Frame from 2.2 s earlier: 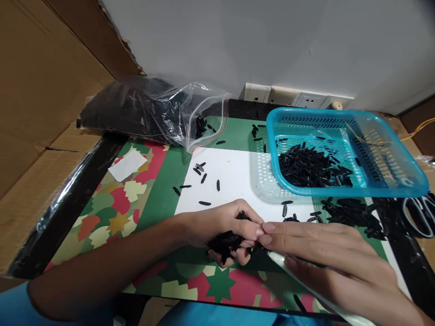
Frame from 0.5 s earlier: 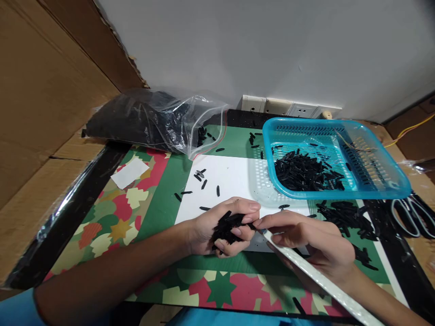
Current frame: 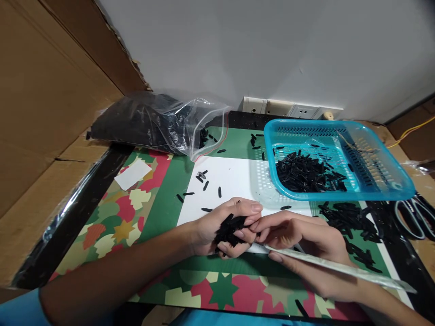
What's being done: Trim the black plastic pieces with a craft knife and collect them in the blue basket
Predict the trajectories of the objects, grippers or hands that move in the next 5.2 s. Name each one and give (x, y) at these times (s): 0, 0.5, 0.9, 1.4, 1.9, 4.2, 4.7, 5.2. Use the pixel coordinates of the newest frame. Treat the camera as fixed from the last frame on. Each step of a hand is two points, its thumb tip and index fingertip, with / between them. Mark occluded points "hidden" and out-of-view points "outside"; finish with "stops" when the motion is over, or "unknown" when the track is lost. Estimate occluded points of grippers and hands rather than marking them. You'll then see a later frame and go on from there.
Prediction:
white craft knife: (325, 264) (330, 268) (332, 261) (335, 257) hidden (308, 262) (305, 272) (289, 265)
handful of black plastic pieces: (230, 230) (233, 231) (235, 235) (226, 235) (228, 236) (224, 232) (223, 238) (226, 237)
left hand: (261, 205)/(246, 224) (264, 203)/(249, 223) (267, 207)/(254, 226) (259, 215)/(241, 231) (258, 215)/(240, 234) (250, 211)/(238, 226) (248, 218)/(230, 237) (250, 220)/(235, 233)
right hand: (268, 258)/(279, 260) (284, 251)/(288, 260) (279, 252)/(287, 256) (287, 235)/(290, 237) unknown

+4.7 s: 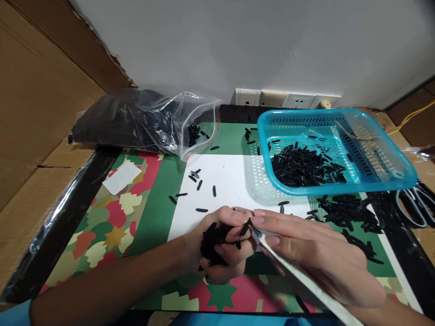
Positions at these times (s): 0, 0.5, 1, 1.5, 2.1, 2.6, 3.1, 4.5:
white craft knife: (302, 278) (285, 271) (282, 273) (298, 264) (308, 271) (311, 267) (280, 262) (302, 265)
handful of black plastic pieces: (215, 243) (219, 241) (220, 242) (210, 241) (214, 243) (219, 244) (231, 240) (213, 245)
small black plastic piece: (245, 228) (248, 225) (250, 223) (238, 226) (243, 231) (249, 228) (255, 216) (243, 236)
left hand: (242, 220)/(223, 240) (245, 221)/(229, 236) (245, 222)/(228, 238) (235, 221)/(222, 241) (239, 223)/(224, 240) (243, 219)/(232, 239) (252, 206)/(243, 229) (242, 224)/(222, 245)
right hand: (280, 255)/(267, 246) (278, 236)/(252, 234) (271, 231)/(257, 244) (276, 233)/(270, 236) (271, 239)/(268, 252) (271, 242)/(269, 251) (270, 244)/(258, 248) (277, 240)/(269, 244)

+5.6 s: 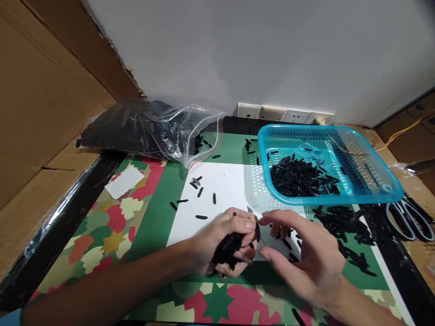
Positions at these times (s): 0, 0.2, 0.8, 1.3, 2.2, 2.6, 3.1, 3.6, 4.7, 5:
handful of black plastic pieces: (228, 250) (229, 250) (228, 245) (228, 245) (227, 244) (231, 251) (230, 254) (231, 255) (233, 261) (233, 263)
small black plastic piece: (258, 233) (258, 231) (265, 222) (262, 223) (261, 222) (264, 230) (266, 239) (267, 242) (270, 257) (269, 258)
left hand: (256, 226)/(241, 242) (260, 225)/(243, 242) (257, 219)/(242, 237) (259, 218)/(243, 237) (257, 216)/(241, 236) (264, 226)/(246, 242) (265, 230)/(245, 246) (266, 233)/(248, 248) (271, 247)/(255, 263) (272, 249)/(252, 265)
right hand: (264, 243)/(264, 225) (257, 243)/(259, 233) (271, 232)/(270, 221) (267, 232)/(265, 214) (263, 229)/(259, 227) (263, 228)/(265, 254) (266, 234)/(264, 257) (266, 241)/(269, 263) (270, 269)/(278, 284) (270, 269)/(271, 283)

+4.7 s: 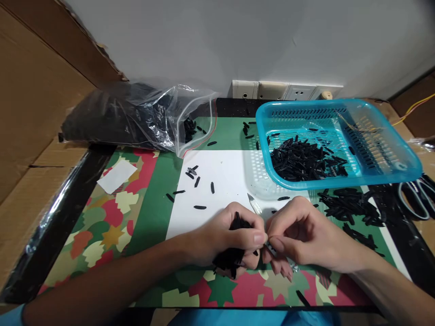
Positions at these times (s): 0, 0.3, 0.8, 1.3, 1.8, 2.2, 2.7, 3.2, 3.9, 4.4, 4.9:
handful of black plastic pieces: (230, 254) (230, 256) (228, 252) (228, 252) (228, 248) (228, 248) (226, 241) (228, 240) (234, 234) (223, 223) (227, 238)
small black plastic piece: (270, 247) (270, 248) (268, 241) (267, 240) (266, 232) (266, 231) hidden hidden hidden hidden hidden
small black plastic piece: hidden hidden hidden hidden hidden hidden hidden (252, 228) (257, 221) (261, 203) (264, 209)
left hand: (270, 238)/(255, 254) (271, 240)/(252, 255) (268, 233)/(251, 246) (268, 231)/(250, 241) (263, 226)/(246, 238) (263, 227)/(247, 239) (257, 212)/(241, 229) (259, 207)/(245, 226) (258, 201)/(251, 221) (246, 185)/(240, 206) (259, 203)/(246, 225)
right hand: (270, 259)/(279, 274) (271, 259)/(272, 273) (266, 244)/(274, 268) (269, 244)/(273, 262) (267, 241)/(270, 248) (268, 242)/(270, 244) (303, 244)/(316, 253) (256, 234)/(259, 240) (258, 221)/(253, 227) (271, 208)/(271, 218) (288, 224)/(268, 213)

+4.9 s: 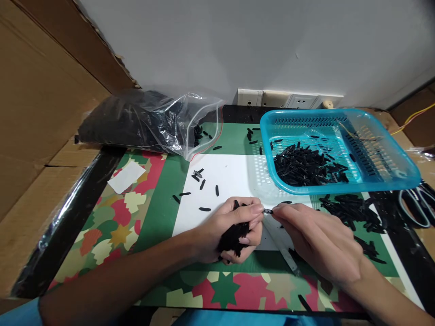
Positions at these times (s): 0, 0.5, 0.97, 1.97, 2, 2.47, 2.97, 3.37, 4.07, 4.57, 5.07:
white craft knife: (275, 237) (275, 237) (275, 237) (275, 237) (275, 237) (275, 237) (275, 237) (275, 237) (275, 237) (275, 237) (292, 238)
handful of black plastic pieces: (233, 237) (232, 242) (232, 240) (233, 240) (233, 241) (234, 241) (235, 239) (239, 241) (237, 238) (235, 234) (230, 226)
small black plastic piece: hidden hidden hidden hidden hidden hidden hidden hidden (265, 216) (265, 208) (256, 196)
left hand: (264, 205)/(251, 226) (265, 215)/(246, 231) (264, 210)/(245, 230) (264, 212)/(251, 232) (264, 212)/(251, 232) (263, 212)/(251, 233) (265, 208)/(252, 229) (267, 207)/(257, 229) (266, 203)/(257, 230) (263, 202)/(254, 222) (253, 191)/(246, 211)
right hand: (291, 227)/(272, 215) (280, 220)/(272, 218) (280, 216)/(274, 217) (279, 212)/(277, 228) (279, 213)/(277, 229) (271, 207)/(272, 230) (318, 190)/(321, 182) (269, 251)/(253, 243) (272, 217)/(275, 219) (279, 213)/(278, 216) (275, 223)/(257, 214)

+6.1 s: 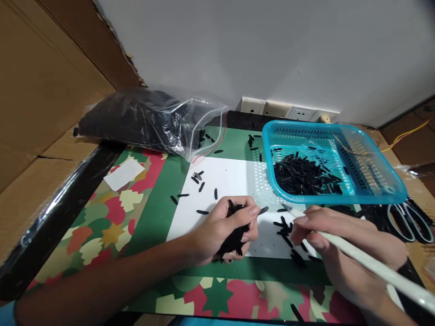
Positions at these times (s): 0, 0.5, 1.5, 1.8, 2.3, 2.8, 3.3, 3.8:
white craft knife: (353, 252) (345, 243) (336, 233) (335, 230) (336, 230) (336, 229) (334, 244) (303, 271)
small black plastic piece: (263, 210) (267, 219) (268, 221) (267, 221) (265, 222) (265, 224) (263, 223) (259, 215)
left hand: (261, 206)/(248, 224) (267, 215)/(251, 233) (271, 217)/(250, 235) (272, 215)/(250, 231) (268, 214)/(250, 228) (268, 216)/(249, 229) (269, 217)/(249, 230) (261, 206)/(248, 226)
right hand: (308, 235)/(298, 228) (303, 232)/(306, 220) (292, 232)/(292, 230) (290, 233)/(290, 230) (287, 232)/(288, 230) (284, 232)/(285, 230) (280, 234)/(285, 242) (277, 241)/(267, 244)

